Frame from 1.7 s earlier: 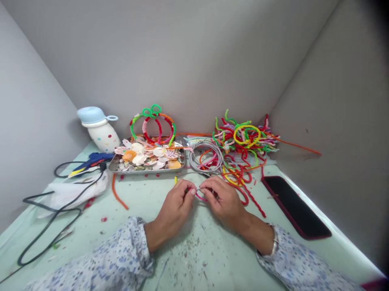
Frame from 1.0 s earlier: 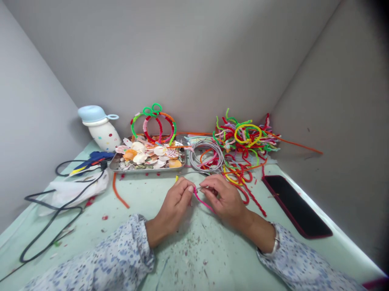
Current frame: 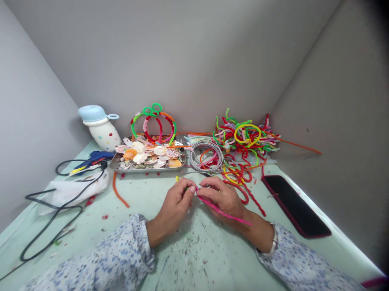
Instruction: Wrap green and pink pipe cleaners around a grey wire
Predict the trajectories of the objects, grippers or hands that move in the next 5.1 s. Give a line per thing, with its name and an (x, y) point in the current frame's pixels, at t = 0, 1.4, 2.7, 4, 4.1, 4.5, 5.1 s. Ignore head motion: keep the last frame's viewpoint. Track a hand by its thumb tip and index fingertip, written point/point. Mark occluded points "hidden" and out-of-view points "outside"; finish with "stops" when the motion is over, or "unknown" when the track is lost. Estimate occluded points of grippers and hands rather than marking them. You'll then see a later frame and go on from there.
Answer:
pink pipe cleaner: (221, 213) (224, 190) (223, 184) (223, 183) (223, 183) (220, 184) (216, 170)
left hand: (195, 187)/(196, 194) (198, 193)/(199, 194) (199, 195)/(198, 197) (195, 196)/(196, 198) (195, 196)/(196, 198) (193, 191)/(194, 195) (194, 188)/(195, 189)
right hand: (204, 197)/(196, 194) (204, 190)/(202, 192) (204, 189)/(201, 192) (204, 187)/(201, 192) (204, 187)/(200, 192) (201, 190)/(198, 190) (204, 186)/(203, 184)

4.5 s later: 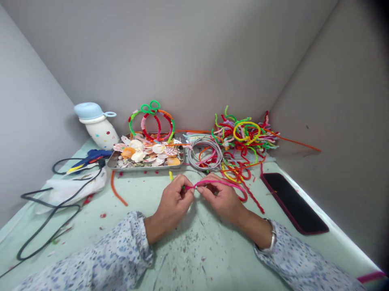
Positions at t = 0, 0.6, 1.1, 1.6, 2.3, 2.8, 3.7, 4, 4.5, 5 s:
pink pipe cleaner: (219, 182) (215, 168) (215, 167) (215, 167) (210, 169) stops

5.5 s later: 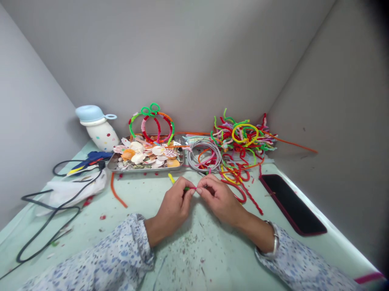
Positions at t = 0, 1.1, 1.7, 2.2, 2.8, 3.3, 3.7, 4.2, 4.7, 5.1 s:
pink pipe cleaner: (208, 173) (204, 180) (203, 182) (201, 202) (197, 194) (200, 197) (204, 204) (216, 211) (215, 182) (209, 173)
left hand: (193, 189)/(194, 191) (191, 186)/(192, 185) (190, 185)/(194, 185) (189, 182)/(192, 185) (191, 185)/(194, 189) (191, 185)/(194, 189) (192, 188)/(195, 188) stops
right hand: (199, 189)/(198, 192) (205, 182)/(204, 181) (198, 192)/(196, 191) (199, 194)/(201, 205) (198, 195)/(202, 205) (204, 187)/(198, 183) (200, 190)/(195, 186) (200, 190)/(196, 185) (200, 189)/(196, 187) (198, 189)/(199, 190)

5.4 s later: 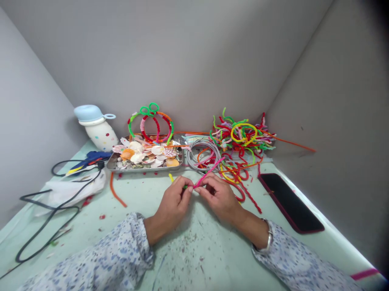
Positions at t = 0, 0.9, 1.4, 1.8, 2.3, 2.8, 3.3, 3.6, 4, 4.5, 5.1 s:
pink pipe cleaner: (207, 172) (203, 171) (200, 171) (202, 172) (200, 174) (198, 170) (198, 170) (198, 170) (199, 170) (198, 174) (198, 175)
right hand: (197, 188)/(198, 189) (198, 185)/(201, 193) (199, 185)/(202, 194) (202, 181)/(203, 195) (199, 186)/(200, 195) (198, 189)/(198, 186) stops

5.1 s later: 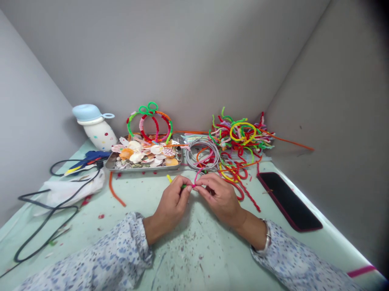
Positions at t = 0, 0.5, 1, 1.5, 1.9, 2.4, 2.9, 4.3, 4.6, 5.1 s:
pink pipe cleaner: (197, 174) (200, 175) (200, 175) (200, 175) (199, 176) (196, 185) (196, 185) (206, 205) (201, 211) (212, 217)
left hand: (191, 187)/(192, 189) (191, 188)/(193, 191) (191, 187)/(193, 190) (191, 186)/(193, 188) (189, 183)/(194, 182) (189, 182)/(192, 187) (190, 183)/(192, 188) (188, 184)/(191, 189) (186, 188)/(190, 191) (194, 193)/(196, 197)
right hand: (198, 186)/(195, 185) (198, 187)/(195, 188) (197, 187)/(194, 188) (197, 187)/(195, 187) (202, 183)/(200, 176) (201, 183)/(199, 180) (201, 182)/(199, 180) (200, 190)/(201, 202) (197, 198)/(191, 196) (203, 196)/(197, 194)

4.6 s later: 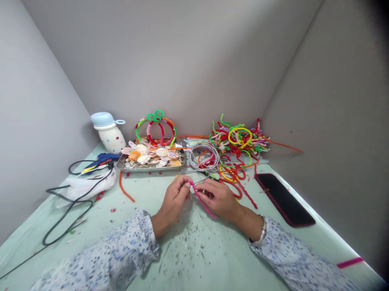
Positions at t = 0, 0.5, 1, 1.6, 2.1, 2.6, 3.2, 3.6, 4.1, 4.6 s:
grey wire hoop partly wrapped in green and yellow: (194, 184) (197, 187) (197, 190) (196, 193) (196, 193) (199, 194) (200, 192) (200, 193) stops
pink pipe cleaner: (203, 204) (212, 208) (217, 207) (219, 195) (217, 190) (216, 184) (215, 182) stops
left hand: (190, 183)/(193, 186) (196, 187)/(198, 191) (197, 189)/(199, 194) (197, 191)/(199, 196) (199, 195)/(200, 197) (201, 195)/(202, 197) (203, 194)/(203, 196) (203, 196)/(203, 195) (202, 199)/(203, 197) (201, 199)/(202, 197)
right hand: (199, 192)/(194, 190) (204, 191)/(199, 188) (204, 192)/(200, 190) (204, 194)/(200, 191) (205, 194)/(201, 194) (206, 193)/(204, 194) (206, 192)/(205, 195) (206, 192)/(206, 197) stops

